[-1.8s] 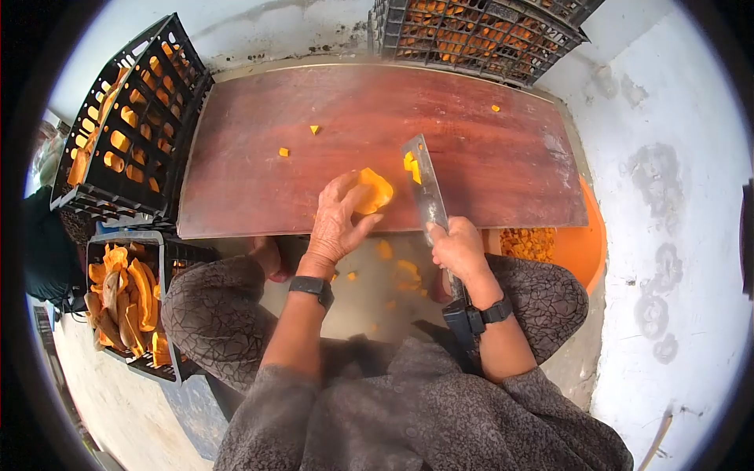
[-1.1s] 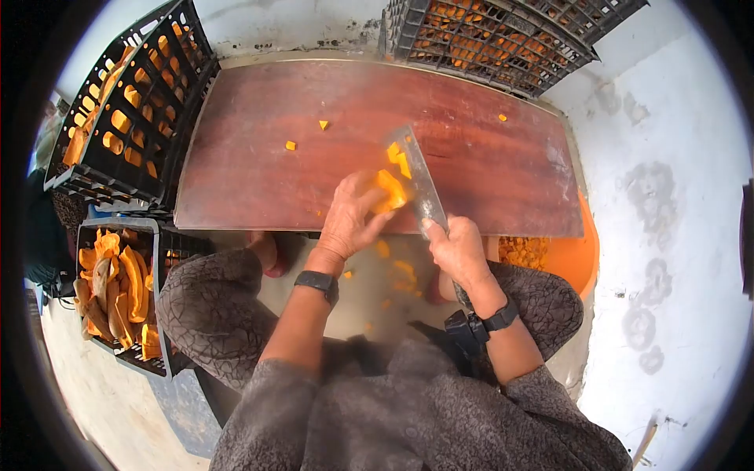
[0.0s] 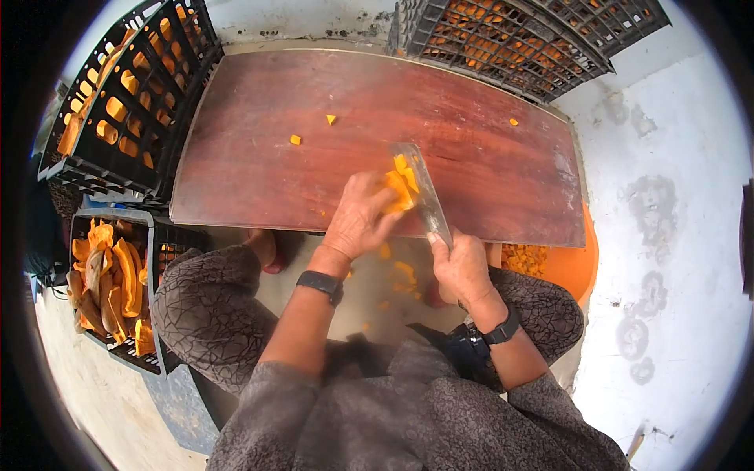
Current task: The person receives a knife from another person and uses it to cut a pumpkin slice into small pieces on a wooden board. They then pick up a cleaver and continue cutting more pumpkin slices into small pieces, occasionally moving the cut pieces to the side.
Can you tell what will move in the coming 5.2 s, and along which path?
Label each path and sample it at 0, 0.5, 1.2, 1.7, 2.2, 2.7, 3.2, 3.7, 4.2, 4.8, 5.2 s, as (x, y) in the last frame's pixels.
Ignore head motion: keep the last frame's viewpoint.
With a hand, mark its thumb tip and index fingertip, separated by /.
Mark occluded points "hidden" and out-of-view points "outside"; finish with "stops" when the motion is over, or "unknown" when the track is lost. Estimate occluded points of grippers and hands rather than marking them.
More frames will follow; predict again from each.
steel cleaver: (423, 195) (418, 193) (426, 200) (443, 195) (435, 196) (431, 194) (428, 190) (430, 187) (424, 175) (421, 173) (472, 178)
left hand: (394, 215)/(395, 193) (394, 213)/(394, 191) (395, 212)/(394, 193) (395, 211)/(393, 193) (390, 204)/(375, 179) (393, 206)/(383, 189) (390, 206)/(389, 189) (394, 205)/(394, 187) (397, 201)/(399, 185) (396, 195)/(395, 178) (385, 198)/(386, 173)
right hand: (433, 235)/(438, 238) (430, 232)/(440, 236) (436, 240)/(446, 249) (447, 240)/(452, 256) (442, 241)/(446, 257) (441, 237)/(448, 252) (436, 233)/(446, 247) (437, 230)/(448, 253) (433, 213)/(441, 223) (431, 210)/(439, 217) (471, 206)/(473, 215)

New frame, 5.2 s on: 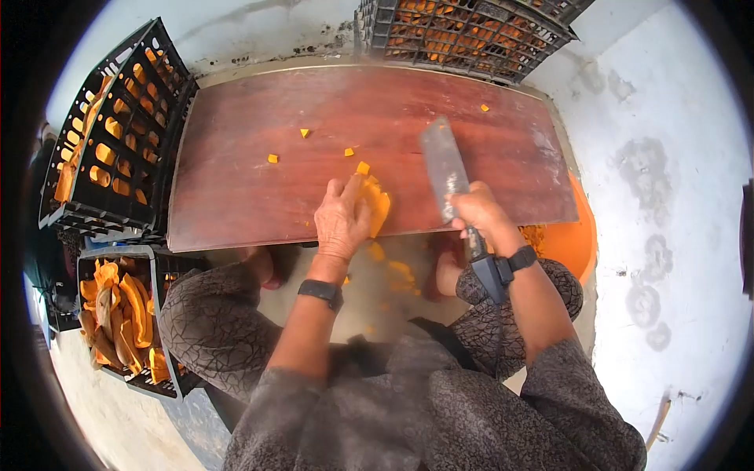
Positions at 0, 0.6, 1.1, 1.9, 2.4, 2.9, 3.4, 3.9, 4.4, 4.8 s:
steel cleaver: (445, 168) (405, 187) (394, 194) (384, 186) (386, 187) (383, 194) (382, 194) (365, 185) (346, 176) (370, 177)
left hand: (361, 201)/(359, 176) (367, 206)/(356, 177) (371, 210)/(354, 178) (374, 206)/(362, 180) (380, 204)/(369, 175) (362, 202)/(350, 187) (368, 233)/(378, 207) (372, 232)/(372, 205) (369, 228)/(372, 205) (368, 228)/(367, 203)
right hand: (448, 196)/(452, 204) (421, 232)/(427, 249) (410, 234)/(424, 250) (407, 233)/(416, 242) (408, 223)/(420, 234) (406, 233)/(424, 246) (408, 231)/(424, 235) (405, 227)/(412, 227) (388, 218)/(391, 212) (400, 217)/(415, 222)

